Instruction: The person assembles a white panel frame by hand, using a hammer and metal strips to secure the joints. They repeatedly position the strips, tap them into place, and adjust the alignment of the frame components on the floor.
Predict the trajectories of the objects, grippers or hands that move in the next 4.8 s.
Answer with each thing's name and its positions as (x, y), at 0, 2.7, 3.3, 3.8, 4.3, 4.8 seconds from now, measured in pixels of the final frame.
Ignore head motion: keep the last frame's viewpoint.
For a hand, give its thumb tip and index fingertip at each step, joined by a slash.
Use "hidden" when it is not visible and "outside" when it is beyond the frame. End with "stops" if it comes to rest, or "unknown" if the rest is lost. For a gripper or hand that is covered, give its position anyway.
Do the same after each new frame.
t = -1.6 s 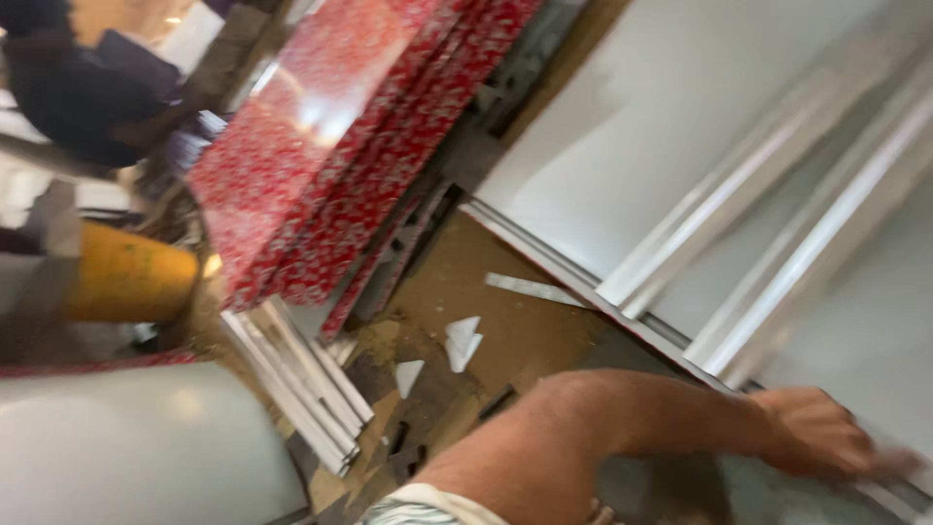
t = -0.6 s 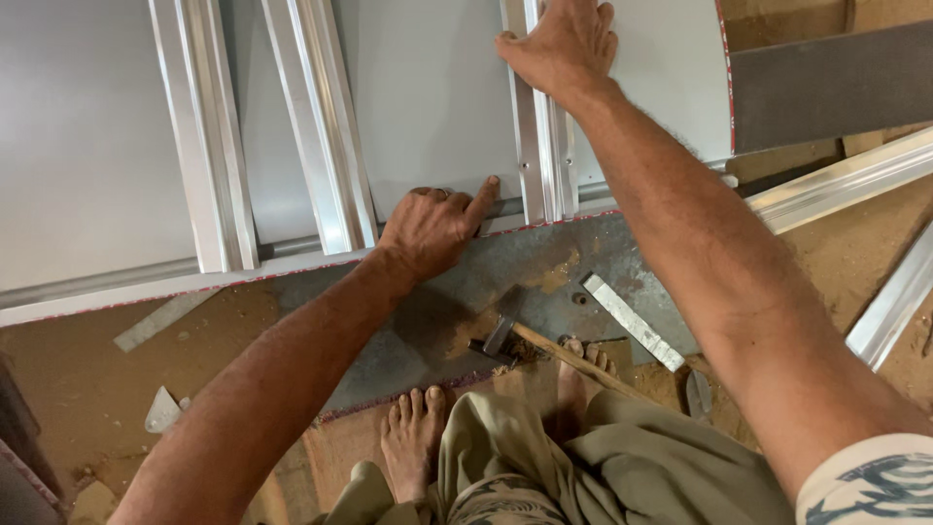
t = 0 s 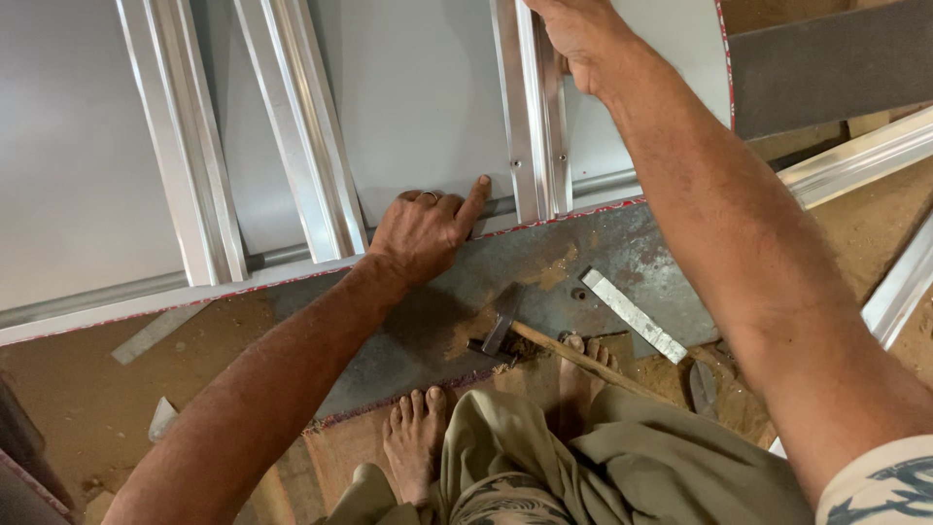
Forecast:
grey sheet panel with red edge: (379, 131) (379, 131) (336, 73) (371, 109) (382, 121) (378, 136)
ribbed metal strip with punched holes: (532, 109) (593, 118) stops
flat steel ruler: (633, 315) (633, 315) (633, 315) (633, 315) (633, 315) (626, 296)
left hand: (456, 213)/(483, 176) (460, 213)/(486, 172) (485, 221)/(445, 208) (432, 205)/(442, 214) (438, 198)/(447, 209) (449, 225)/(453, 222)
right hand: outside outside/(602, 25) (613, 271)/(613, 273) (547, 201)/(539, 204) (562, 195)/(564, 200) (634, 314)/(651, 290)

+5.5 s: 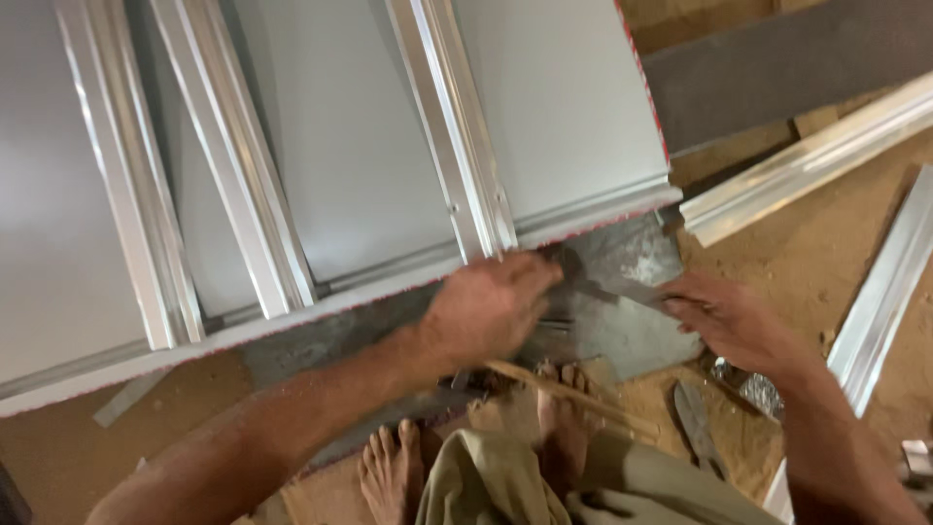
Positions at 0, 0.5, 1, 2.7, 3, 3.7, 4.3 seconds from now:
ribbed metal strip with punched holes: (449, 124) (420, 26) outside (403, 1) (412, 28) (449, 114) (459, 130)
wooden-handled hammer: (547, 386) (547, 386) (547, 386) (547, 386) (547, 386) (528, 367) (568, 241)
flat steel ruler: (639, 293) outside outside hidden hidden (554, 323) (554, 323)
tapered steel punch: (503, 332) (556, 281) stops
left hand: (536, 306)/(546, 274) (477, 118)/(422, 60) (470, 120)/(415, 58) (462, 125)/(419, 70) stops
right hand: (672, 305)/(661, 291) outside outside unknown

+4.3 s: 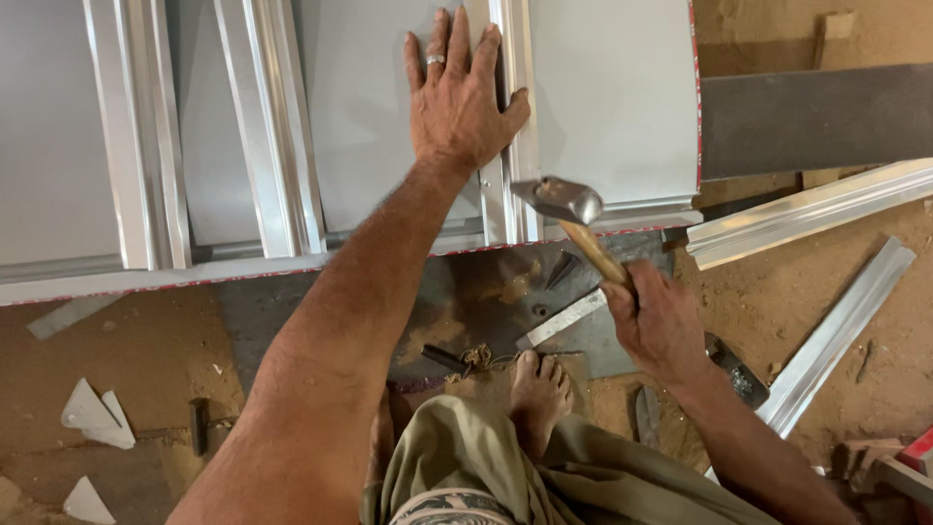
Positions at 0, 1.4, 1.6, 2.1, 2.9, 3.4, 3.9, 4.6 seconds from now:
grey sheet panel with red edge: (350, 131) (350, 131) (350, 131) (404, 124) (362, 146) (364, 149) (356, 147) (421, 121)
ribbed metal strip with punched holes: (510, 109) (414, 112) (404, 99) (403, 122) (410, 131) (405, 133) (407, 124) (405, 102)
wooden-handled hammer: (590, 245) (502, 373) stops
left hand: (519, 101)/(490, 30) (454, 162)/(441, 89) (434, 251)/(459, 205) (402, 233)/(455, 196) (427, 222)/(456, 212) (429, 244)/(450, 225) (424, 239)/(449, 224) (400, 226)/(451, 203)
right hand: (606, 290)/(619, 290) (548, 199)/(548, 183) (550, 238)/(550, 232) (517, 210)/(517, 200) (576, 238)/(571, 225) (573, 233)/(562, 234) (565, 235)/(553, 237) (683, 201)/(627, 176)

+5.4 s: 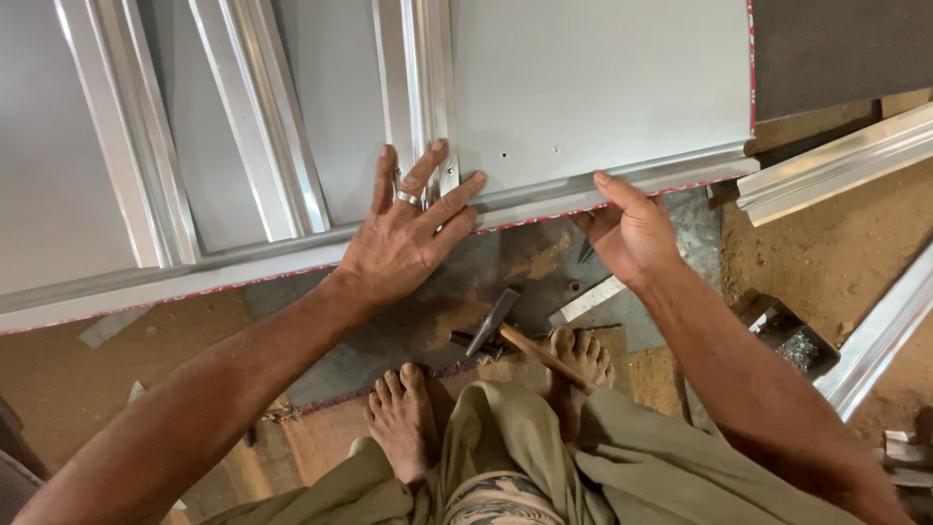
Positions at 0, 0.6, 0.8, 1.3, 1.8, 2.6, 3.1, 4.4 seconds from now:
grey sheet panel with red edge: (364, 124) (355, 161) stops
ribbed metal strip with punched holes: (415, 95) (416, 93) (420, 105) (427, 120) (426, 125) (422, 123) (424, 123) (421, 101)
wooden-handled hammer: (532, 349) (553, 342) (605, 222) (571, 188) (587, 181) (592, 181) (577, 186) (565, 176)
left hand: (448, 228)/(463, 224) (450, 226)/(461, 221) (444, 223)/(465, 219) (448, 222)/(473, 217) (449, 222)/(468, 218) (445, 224)/(466, 220) (439, 219)/(465, 216) (433, 212)/(462, 211)
right hand: (603, 177)/(604, 162) (576, 363)/(575, 337) (618, 273)/(633, 250) (600, 230)/(594, 183) (606, 222)/(607, 185) (611, 225)/(617, 185) (596, 228)/(597, 192) (592, 223)/(593, 189)

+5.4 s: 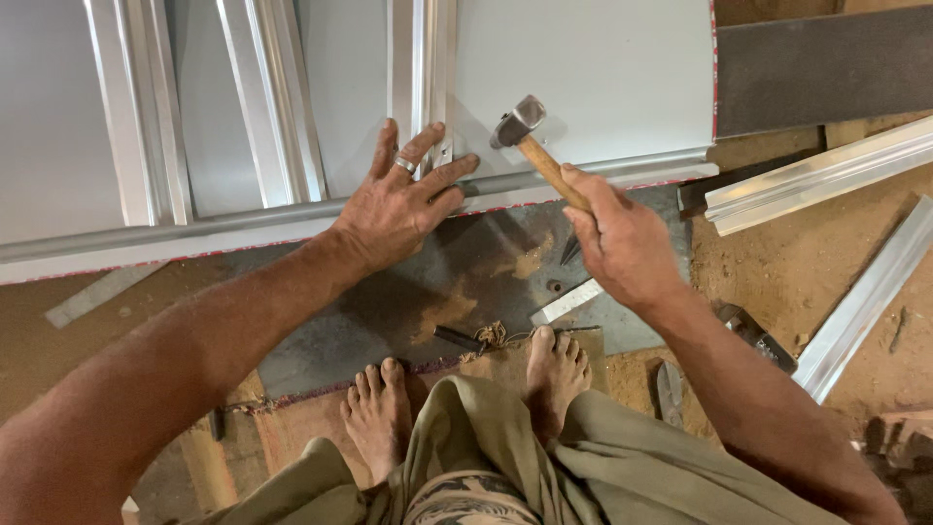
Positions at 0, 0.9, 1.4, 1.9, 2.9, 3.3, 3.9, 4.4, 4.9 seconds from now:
ribbed metal strip with punched holes: (421, 85) (423, 88) (423, 66) (424, 40) (508, 56) (514, 62) (517, 72) (517, 74) (514, 52)
wooden-handled hammer: (551, 169) (712, 181) (748, 237) (586, 161) (559, 348) stops
flat steel ruler: (573, 299) (573, 299) (573, 299) (573, 299) (591, 287) (609, 240) (659, 109) (651, 96) (661, 106)
left hand: (430, 202)/(452, 199) (428, 203)/(460, 199) (426, 200)/(458, 197) (433, 200)/(459, 192) (510, 192)/(524, 100) (522, 195)/(530, 102) (522, 201)/(533, 102) (522, 200)/(531, 101) (517, 198)/(526, 100)
right hand: (572, 208)/(570, 173) (662, 230)/(654, 226) (780, 232)/(723, 252) (609, 201)/(614, 216) (614, 296)/(610, 282) (669, 250)/(653, 247) (685, 104)/(666, 98) (689, 99)/(673, 97) (643, 114)/(633, 98)

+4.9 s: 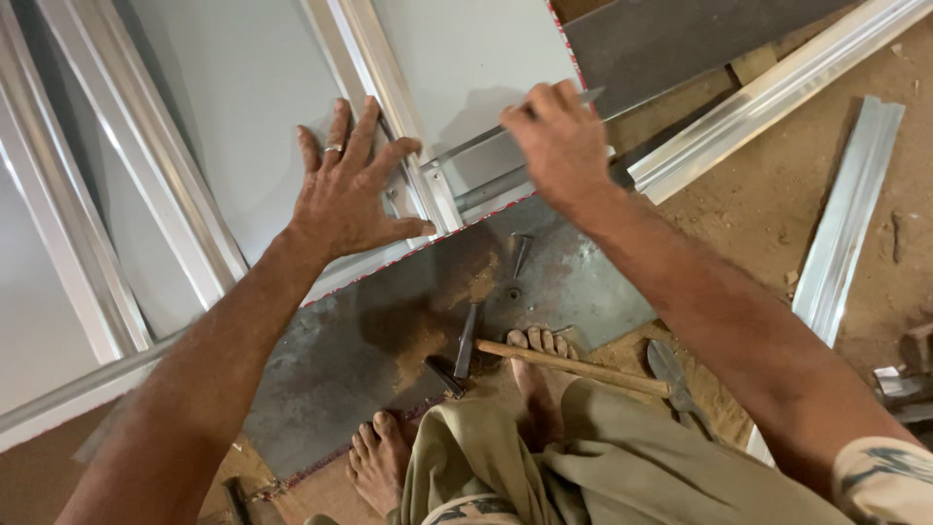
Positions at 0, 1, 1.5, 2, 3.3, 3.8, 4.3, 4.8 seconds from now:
ribbed metal strip with punched holes: (382, 114) (406, 67) (385, 128) (389, 155) (387, 148) (392, 164) stops
wooden-handled hammer: (542, 360) (542, 360) (542, 360) (521, 345) (503, 171) (506, 185) (508, 190) (508, 194)
flat steel ruler: (503, 128) (542, 123) (505, 133) (501, 190) stops
dark cylindrical punch: (445, 376) (445, 376) (445, 376) (445, 376) (445, 376) (445, 376) (431, 274) (411, 120)
left hand: (432, 238)/(413, 148) (441, 238)/(426, 144) (448, 250)/(418, 152) (425, 226)/(423, 162) (429, 211)/(427, 163) (430, 220)/(424, 160) (450, 385)/(458, 372) (414, 124)/(419, 105)
right hand: (526, 125)/(511, 114) (501, 146)/(488, 127) (504, 134)/(486, 125) (553, 345)/(561, 315) (540, 213)/(563, 208) (534, 224)/(560, 212) (536, 228)/(562, 218) (540, 233)/(561, 222)

